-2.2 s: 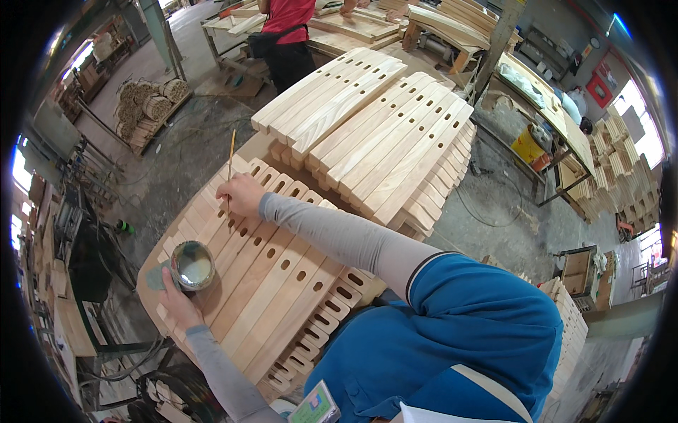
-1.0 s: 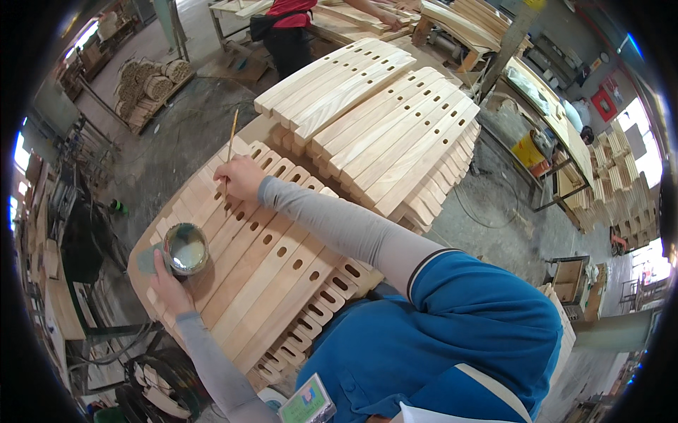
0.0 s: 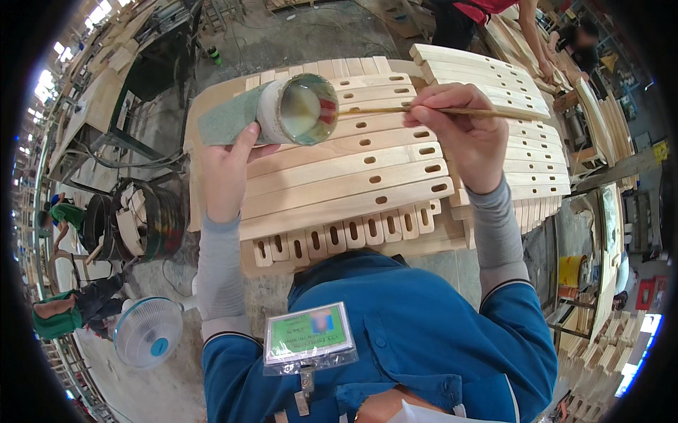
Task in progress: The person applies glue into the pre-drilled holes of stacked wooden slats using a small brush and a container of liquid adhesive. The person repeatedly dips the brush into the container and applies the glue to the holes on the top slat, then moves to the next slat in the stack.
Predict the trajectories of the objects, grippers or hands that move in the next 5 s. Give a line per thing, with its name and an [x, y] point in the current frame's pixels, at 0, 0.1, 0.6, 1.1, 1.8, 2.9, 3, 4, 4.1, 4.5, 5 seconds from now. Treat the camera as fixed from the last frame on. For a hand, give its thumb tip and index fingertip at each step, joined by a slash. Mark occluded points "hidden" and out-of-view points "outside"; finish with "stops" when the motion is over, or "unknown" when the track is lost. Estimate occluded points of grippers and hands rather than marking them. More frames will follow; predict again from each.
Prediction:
white glue cup with green sheet: [298, 110] [309, 117] [282, 93] [266, 95] [247, 108] [229, 129] [230, 128] [265, 119] [269, 120] [263, 116] [240, 132]
thin wooden glue brush: [440, 110] [434, 114] [402, 103] [382, 137] [386, 44] [373, 51] [374, 53] [364, 106] [359, 119] [348, 135] [366, 73]
left hand: [252, 123]/[259, 107] [256, 132]/[263, 114] [232, 127]/[233, 108] [225, 132]/[220, 112] [218, 140]/[217, 128] [201, 162]/[202, 151] [198, 162]/[208, 155] [225, 151]/[217, 132] [225, 153]/[215, 132] [237, 151]/[228, 136] [214, 171]/[211, 157]
right hand: [426, 107]/[427, 100] [404, 113]/[414, 106] [381, 110]/[388, 101] [403, 143]/[415, 132] [385, 34]/[386, 44] [356, 46]/[366, 52] [359, 49]/[368, 55] [368, 100]/[370, 91] [359, 119]/[362, 114] [368, 135]/[375, 130] [355, 72]/[367, 76]

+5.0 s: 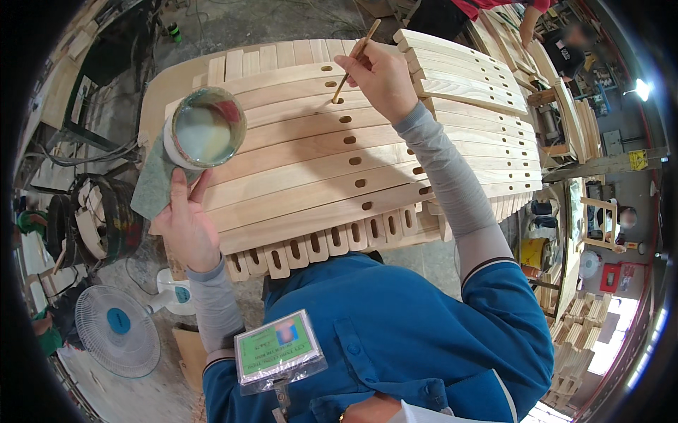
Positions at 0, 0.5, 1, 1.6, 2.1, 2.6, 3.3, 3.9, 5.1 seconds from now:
white glue cup with green sheet: [203, 129] [211, 123] [213, 127] [230, 126] [243, 103] [249, 110] [221, 132] [222, 133] [233, 153]
thin wooden glue brush: [357, 60] [363, 56] [383, 85] [401, 82] [354, 206] [372, 189] [391, 101] [384, 100] [434, 150]
left hand: [175, 180]/[170, 162] [178, 173]/[171, 154] [180, 179]/[173, 160] [193, 172]/[186, 150] [205, 162]/[191, 139] [197, 173]/[188, 150] [188, 181]/[192, 164] [190, 183]/[186, 165] [201, 201]/[191, 183]
right hand: [344, 59]/[356, 64] [346, 53]/[360, 58] [373, 80]/[384, 79] [393, 75]/[399, 71] [352, 217]/[360, 215] [383, 207]/[409, 203] [374, 97]/[382, 99] [367, 100]/[379, 105] [433, 141]/[437, 134]

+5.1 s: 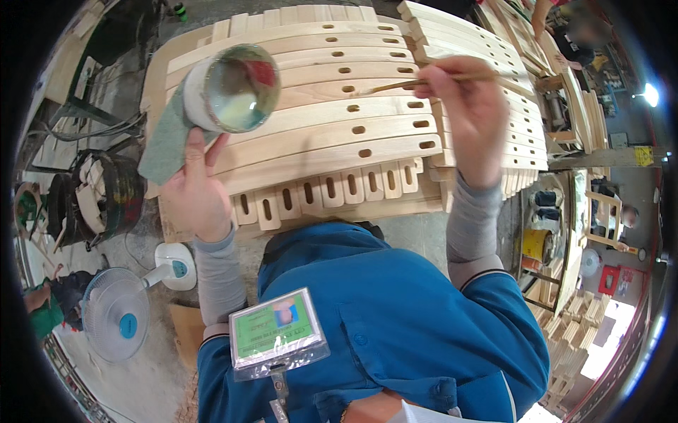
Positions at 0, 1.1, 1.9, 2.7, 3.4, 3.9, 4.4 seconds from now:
white glue cup with green sheet: [231, 89] [236, 93] [236, 95] [276, 99] [391, 86] [410, 68] [395, 63]
thin wooden glue brush: [434, 81] [409, 99] [425, 118] [431, 128] [516, 131] [496, 155] [496, 154]
left hand: [194, 135]/[187, 118] [205, 140]/[200, 118] [202, 142]/[198, 121] [239, 136]/[232, 116] [348, 115]/[315, 78] [365, 111]/[348, 81] [357, 99]/[334, 71]
right hand: [432, 72]/[437, 66] [388, 97]/[401, 98] [408, 110]/[418, 116] [419, 121]/[427, 123] [504, 139]/[519, 137] [498, 171]/[520, 168] [507, 163]/[518, 161]

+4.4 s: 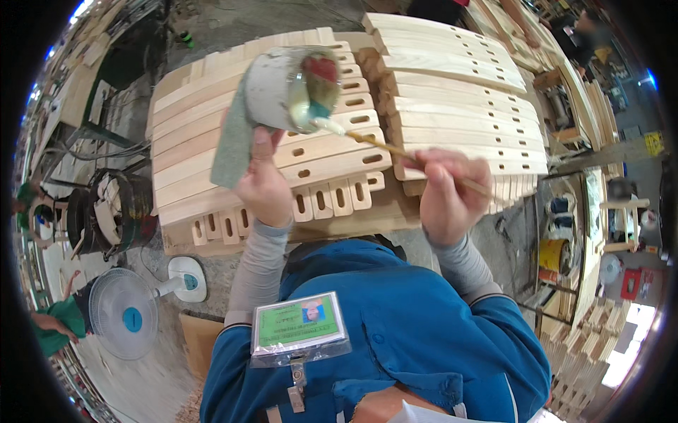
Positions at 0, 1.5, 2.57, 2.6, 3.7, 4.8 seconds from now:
white glue cup with green sheet: [292, 90] [249, 101] [294, 100] [293, 98] [237, 103] [279, 95]
thin wooden glue brush: [411, 159] [399, 133] [389, 188] [390, 188] [379, 110] [370, 171]
left hand: [257, 132]/[240, 111] [226, 137]/[219, 122] [252, 158]/[249, 132] [253, 157]/[251, 132] [216, 141]/[214, 126] [243, 153]/[239, 128]
right hand: [428, 166]/[442, 163] [378, 137]/[393, 139] [396, 204]/[423, 194] [393, 206]/[421, 195] [363, 110]/[378, 112] [375, 192]/[395, 184]

